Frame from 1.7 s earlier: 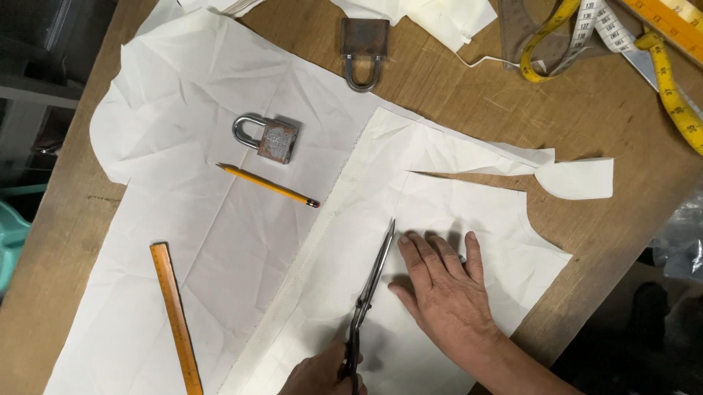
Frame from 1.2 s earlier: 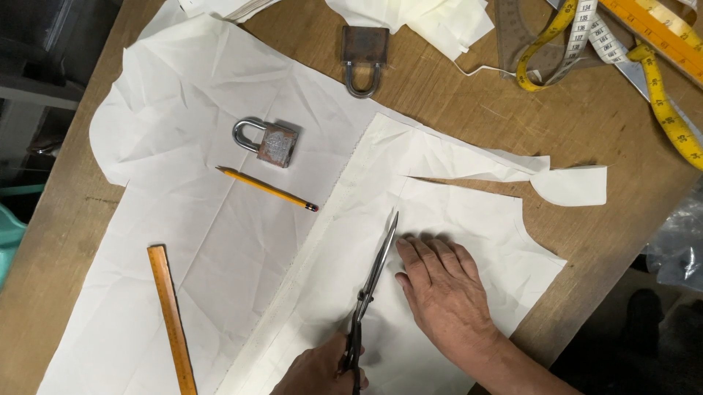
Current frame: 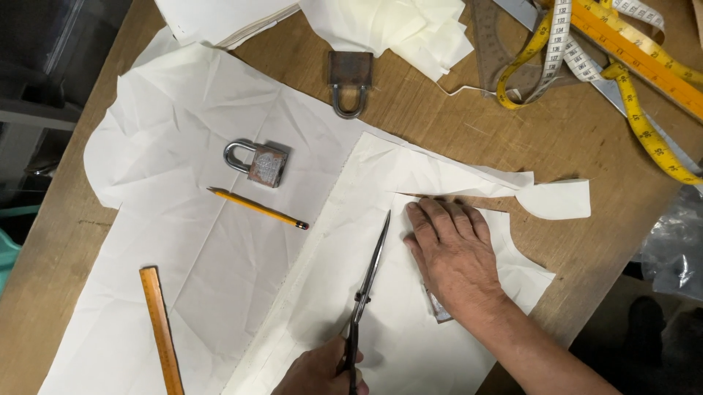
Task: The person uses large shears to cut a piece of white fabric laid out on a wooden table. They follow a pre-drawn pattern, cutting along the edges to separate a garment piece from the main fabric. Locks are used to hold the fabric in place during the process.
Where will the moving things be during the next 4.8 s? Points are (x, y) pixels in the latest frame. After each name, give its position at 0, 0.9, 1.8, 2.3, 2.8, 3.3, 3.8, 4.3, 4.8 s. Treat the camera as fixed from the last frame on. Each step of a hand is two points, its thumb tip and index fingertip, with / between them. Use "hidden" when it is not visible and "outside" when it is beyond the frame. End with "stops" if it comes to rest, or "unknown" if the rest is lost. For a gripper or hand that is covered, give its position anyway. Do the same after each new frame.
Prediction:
large black-handled shears: (361, 298) (362, 256) outside outside outside outside outside outside outside
long white fabric offcut strip: (354, 187) (354, 187) (354, 187) outside outside outside outside outside outside
left hand: (348, 374)/(360, 363) (350, 325)/(358, 325) outside outside outside outside outside outside outside
right hand: (407, 235)/(412, 205) (417, 233)/(416, 204) outside outside outside outside outside outside unknown

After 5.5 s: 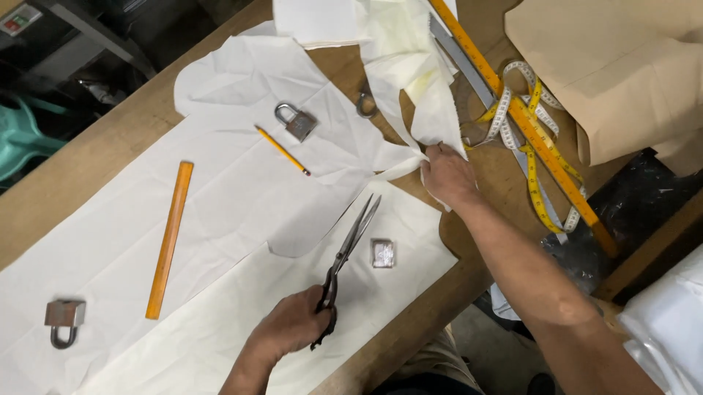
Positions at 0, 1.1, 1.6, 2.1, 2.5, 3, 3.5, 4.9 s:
large black-handled shears: (341, 259) (406, 206) (454, 155) (471, 163) stops
long white fabric offcut strip: (432, 137) (496, 181) (558, 370) hidden hidden hidden hidden hidden
large white fabric sheet: (165, 214) (165, 214) (165, 214) (165, 214) (165, 214) (165, 214) (204, 211) (152, 228)
short orange wooden ruler: (169, 239) (169, 239) (169, 239) (169, 239) (169, 239) (169, 239) (169, 239) (156, 208)
left hand: (326, 312)/(321, 318) (421, 246)/(418, 249) (477, 205)/(452, 197) (455, 279)/(447, 279) (290, 386)/(275, 372) (277, 360)/(249, 350) (96, 388)/(62, 392) (148, 278)/(132, 267)
right hand: (425, 161)/(430, 156) (514, 255)/(518, 259) unknown

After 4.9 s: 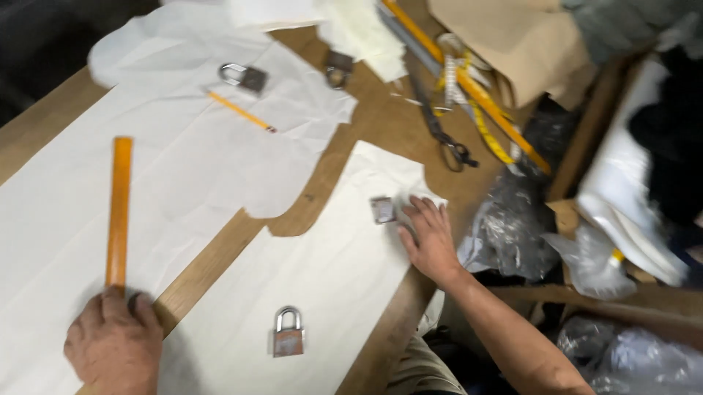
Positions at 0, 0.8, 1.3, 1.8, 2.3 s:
short orange wooden ruler: (119, 219) (246, 306) (251, 299) (251, 299) (242, 305)
yellow pencil: (239, 111) (239, 111) (249, 115) outside outside
left hand: (133, 298)/(109, 289) (207, 391)/(215, 376) outside outside outside
right hand: (399, 227)/(402, 206) (314, 142)/(321, 142) (283, 133)/(289, 132) outside (215, 347)/(253, 277)

